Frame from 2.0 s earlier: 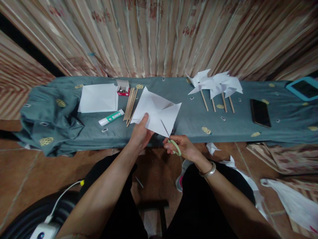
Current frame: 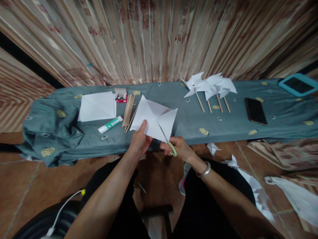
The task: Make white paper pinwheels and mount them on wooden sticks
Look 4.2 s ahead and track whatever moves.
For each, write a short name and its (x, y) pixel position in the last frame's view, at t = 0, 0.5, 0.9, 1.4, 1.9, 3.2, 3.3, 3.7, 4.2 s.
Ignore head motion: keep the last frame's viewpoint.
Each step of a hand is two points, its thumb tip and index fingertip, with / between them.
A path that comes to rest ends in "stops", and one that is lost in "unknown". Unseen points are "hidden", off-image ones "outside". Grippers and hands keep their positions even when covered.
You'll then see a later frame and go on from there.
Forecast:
white paper pinwheel sheet: (154, 119) (152, 119) (144, 117) (161, 116) (155, 118) stops
green-handled scissors: (168, 142) (168, 145) (181, 143) (191, 117) (187, 113) stops
green and white glue stick: (112, 124) (112, 124) (112, 124) (112, 124) (112, 124) (139, 127) (147, 130) (171, 114) (165, 113)
white glue stick cap: (101, 130) (101, 130) (101, 130) (101, 130) (101, 130) (128, 136) (136, 138) (146, 133) hidden
left hand: (146, 121)/(148, 117) (144, 120)/(144, 115) (137, 119)/(137, 113) (153, 116)/(154, 113) (157, 120)/(155, 117) (133, 135)/(135, 131) (143, 138)/(145, 135) (151, 134)/(153, 130) (159, 136)/(160, 130)
right hand: (159, 148)/(162, 148) (160, 154)/(162, 150) (177, 151)/(179, 144) (191, 122)/(195, 116) (188, 117)/(191, 112) (148, 133)/(147, 124) (146, 135)/(145, 126) (168, 113)/(169, 115) (160, 118)/(162, 113)

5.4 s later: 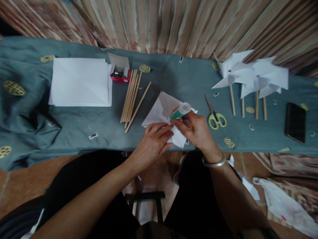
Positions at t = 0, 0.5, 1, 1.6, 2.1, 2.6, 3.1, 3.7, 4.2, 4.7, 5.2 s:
white paper pinwheel sheet: (168, 118) (168, 118) (168, 119) (169, 119) (172, 124) (172, 124) (172, 124) (172, 124) (172, 124) (172, 124) (171, 127)
green and white glue stick: (180, 112) (179, 110) (181, 110) (197, 107) (198, 125) (186, 140) (182, 137) (179, 137) (163, 140) (106, 116) (106, 114)
white glue stick cap: hidden hidden hidden hidden (160, 137) (159, 148) (156, 146) (156, 144) (145, 150) (95, 127) (94, 126)
left hand: (175, 145)/(175, 135) (174, 145)/(174, 135) (174, 145)/(174, 135) (173, 145)/(175, 136) (167, 142)/(166, 128) (168, 152)/(165, 137) (166, 150)/(163, 135) (164, 149)/(162, 136) (154, 150)/(153, 139) (104, 124)/(100, 120) (163, 149)/(167, 138)
right hand: (173, 120)/(176, 120) (171, 119)/(175, 118) (174, 119)/(177, 119) (187, 112)/(186, 110) (194, 126)/(187, 121) (184, 143)/(180, 136) (179, 141)/(177, 135) (172, 146)/(171, 138) (156, 147)/(157, 145) (181, 144)/(178, 131) (176, 153)/(172, 140)

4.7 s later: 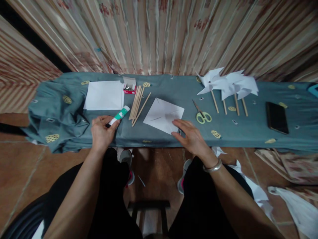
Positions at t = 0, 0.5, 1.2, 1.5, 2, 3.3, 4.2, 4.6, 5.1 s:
white paper pinwheel sheet: (164, 116) (163, 117) (163, 111) (163, 109) (162, 108) (162, 112) (164, 119) (165, 119) (163, 117)
left hand: (118, 120)/(115, 118) (161, 138)/(163, 129) (160, 126)/(161, 126) (160, 125)/(160, 127) (160, 125)/(159, 127) (161, 128)/(163, 126) (163, 133)/(164, 126) (164, 138)/(166, 135) (162, 133)/(163, 132)
right hand: (173, 133)/(171, 123) (171, 141)/(167, 131) (169, 128)/(168, 123) (169, 128)/(164, 120) (167, 129)/(162, 121) (167, 122)/(162, 120) (181, 130)/(178, 128) (182, 132)/(173, 129) (172, 133)/(166, 125)

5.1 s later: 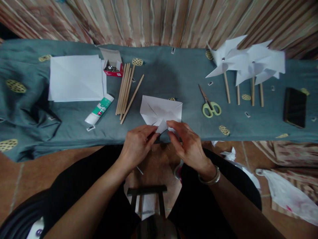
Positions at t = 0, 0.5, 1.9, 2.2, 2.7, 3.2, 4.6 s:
left hand: (159, 133)/(160, 130) (158, 132)/(158, 126) (160, 136)/(165, 134) (160, 136)/(166, 133) (160, 136)/(164, 133) (159, 138)/(163, 134) (156, 139)/(159, 136)
right hand: (172, 135)/(165, 124) (171, 136)/(163, 129) (170, 136)/(163, 128) (171, 135)/(161, 125) (169, 133)/(159, 123) (172, 131)/(160, 123) (187, 131)/(173, 125)

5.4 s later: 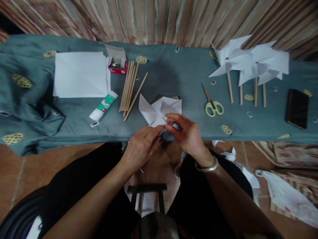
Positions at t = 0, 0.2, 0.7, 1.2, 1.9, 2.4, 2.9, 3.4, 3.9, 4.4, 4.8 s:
white paper pinwheel sheet: (160, 115) (159, 115) (158, 114) (158, 114) (157, 114) (157, 115) (158, 115) (162, 115) (168, 117) (167, 116) (166, 115)
left hand: (160, 137)/(164, 128) (160, 137)/(164, 132) (159, 135)/(162, 132) (158, 135)/(161, 131) (157, 133)/(161, 131) (157, 136)/(160, 133) (156, 136)/(160, 132) (150, 131)/(155, 126) (150, 117)/(159, 110) (169, 137)/(172, 135) (163, 136)/(167, 133)
right hand: (167, 125)/(164, 117) (165, 125)/(162, 121) (165, 125)/(159, 122) (163, 125)/(158, 122) (166, 128)/(155, 118) (163, 129)/(155, 119) (176, 119)/(163, 108) (186, 111)/(181, 104) (187, 130)/(186, 123) (191, 128)/(191, 124) (188, 131)/(181, 122)

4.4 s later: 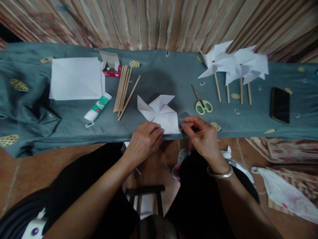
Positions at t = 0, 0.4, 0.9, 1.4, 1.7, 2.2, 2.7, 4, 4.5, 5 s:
white paper pinwheel sheet: (159, 115) (158, 114) (156, 112) (156, 113) (155, 113) (155, 114) (154, 114) (153, 119) (156, 118) (153, 120)
left hand: (161, 134)/(164, 132) (155, 134)/(159, 131) (153, 133)/(159, 123) (154, 133)/(159, 127) (154, 133)/(158, 127) (154, 133)/(159, 127) (154, 132)/(159, 127) (151, 120)/(152, 117) (155, 124)/(155, 114) (158, 125)/(153, 119)
right hand: (182, 125)/(182, 121) (178, 128)/(172, 120) (163, 122)/(163, 122) (162, 123)/(163, 121) (162, 122)/(161, 122) (165, 124)/(155, 118) (166, 124)/(155, 119) (165, 128)/(154, 121) (164, 137)/(156, 119) (163, 139)/(154, 121)

